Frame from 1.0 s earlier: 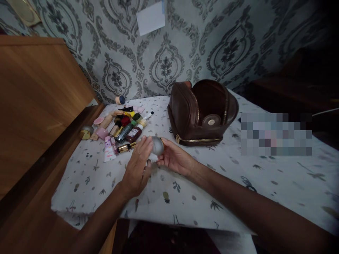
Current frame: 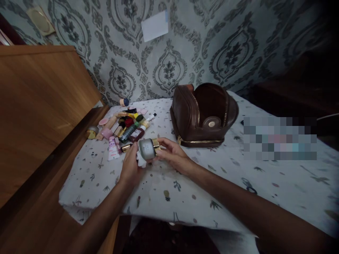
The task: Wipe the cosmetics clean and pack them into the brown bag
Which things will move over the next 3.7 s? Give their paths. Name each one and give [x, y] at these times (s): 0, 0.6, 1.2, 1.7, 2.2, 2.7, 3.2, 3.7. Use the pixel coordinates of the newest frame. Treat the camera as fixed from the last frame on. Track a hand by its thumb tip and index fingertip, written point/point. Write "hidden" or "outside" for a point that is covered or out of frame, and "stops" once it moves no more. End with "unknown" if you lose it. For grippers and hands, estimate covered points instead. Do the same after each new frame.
frosted jar with gold lid: [149, 148] [143, 158] [148, 159] [146, 163] [149, 162] [191, 162] [195, 154] [190, 155]
white wipe: [140, 159] [130, 164] [95, 155] [92, 155] [98, 149] stops
left hand: [138, 140]/[145, 141] [138, 152]/[140, 152] [105, 146]/[105, 141] [101, 145]/[100, 141] [135, 160]/[136, 142] [176, 152]/[174, 154] [185, 162]/[193, 144] [178, 168]/[184, 143]
right hand: [155, 151]/[153, 143] [151, 163]/[145, 149] [152, 163]/[148, 149] [149, 176]/[145, 155] [146, 176]/[146, 159] [166, 176]/[164, 157] [171, 164]/[173, 148] [171, 166]/[174, 152]

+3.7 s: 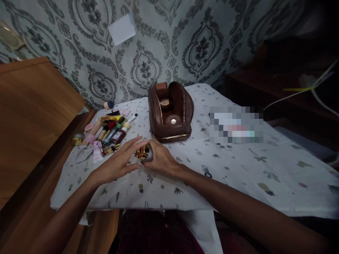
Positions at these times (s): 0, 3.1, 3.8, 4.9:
frosted jar with gold lid: [145, 152] hidden [161, 102] hidden
left hand: [141, 164]/[146, 142] [139, 149]/[142, 155] [139, 149]/[141, 153] [81, 137]/[75, 138]

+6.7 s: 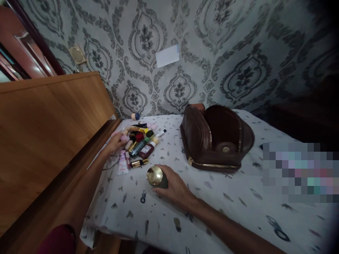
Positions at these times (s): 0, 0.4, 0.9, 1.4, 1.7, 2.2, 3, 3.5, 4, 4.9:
frosted jar with gold lid: [157, 177] [158, 177] [159, 177] [160, 178] [160, 178] [164, 175] [162, 180] [167, 181] [167, 178] [160, 183]
white wipe: [110, 163] [110, 163] [110, 163] [110, 163] [112, 163] [162, 178] [157, 172] [159, 175] [162, 180] [148, 176]
right hand: [155, 188]/[153, 167] [155, 189]/[153, 167] [155, 187]/[153, 167] [154, 188]/[153, 167] [154, 188]/[154, 166] [156, 185]/[156, 169] [155, 188]/[157, 167] [158, 185]/[162, 176] [158, 185]/[157, 167] [156, 194]/[150, 174]

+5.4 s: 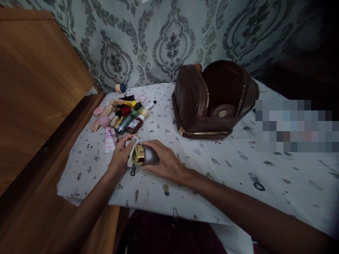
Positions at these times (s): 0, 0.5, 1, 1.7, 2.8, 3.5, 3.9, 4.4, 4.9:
frosted jar with gold lid: [146, 155] [149, 149] [151, 150] [151, 148] [155, 164] [146, 158] [150, 148] [152, 148] [152, 144]
white wipe: [131, 153] [136, 150] [140, 146] [139, 147] [138, 159] [134, 146] [136, 149] [139, 153] [137, 150]
right hand: [143, 167]/[139, 144] [142, 160]/[144, 141] [144, 159]/[147, 141] [143, 159]/[150, 144] [148, 143]/[143, 159] [141, 166]/[143, 140] [150, 146]/[150, 138] [153, 142]/[152, 139] [152, 144]/[154, 135]

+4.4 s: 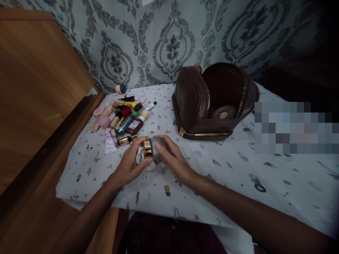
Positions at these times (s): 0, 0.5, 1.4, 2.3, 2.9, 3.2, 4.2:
frosted jar with gold lid: [153, 149] [154, 145] [155, 146] [157, 144] [152, 152] [152, 147] [153, 156]
white wipe: [140, 155] [139, 151] [139, 150] [127, 146] [139, 154] [140, 154] [144, 154]
left hand: [150, 158]/[147, 138] [148, 153]/[144, 137] [151, 157]/[141, 132] [127, 137]/[131, 136] [144, 131]/[151, 133] unknown
right hand: [155, 143]/[153, 140] [154, 145]/[155, 136] [156, 142]/[155, 136] [160, 136]/[157, 140] [152, 152]/[149, 139] [152, 151]/[154, 135] [148, 164]/[144, 145]

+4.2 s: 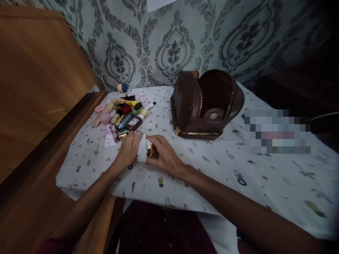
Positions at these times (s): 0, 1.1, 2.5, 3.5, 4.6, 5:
frosted jar with gold lid: [150, 150] [158, 146] [156, 142] [160, 141] [157, 137] [158, 136]
white wipe: [142, 148] [152, 143] [143, 136] [154, 139] [147, 135] [151, 133]
left hand: [141, 132]/[142, 143] [147, 132]/[157, 133] [147, 136]/[148, 131] [153, 143]/[158, 135] [148, 137]/[152, 129] [151, 139]/[156, 130]
right hand: [145, 158]/[142, 140] [154, 154]/[152, 141] [155, 149]/[156, 135] [156, 147]/[155, 132] [160, 146]/[157, 129] [158, 144]/[160, 130]

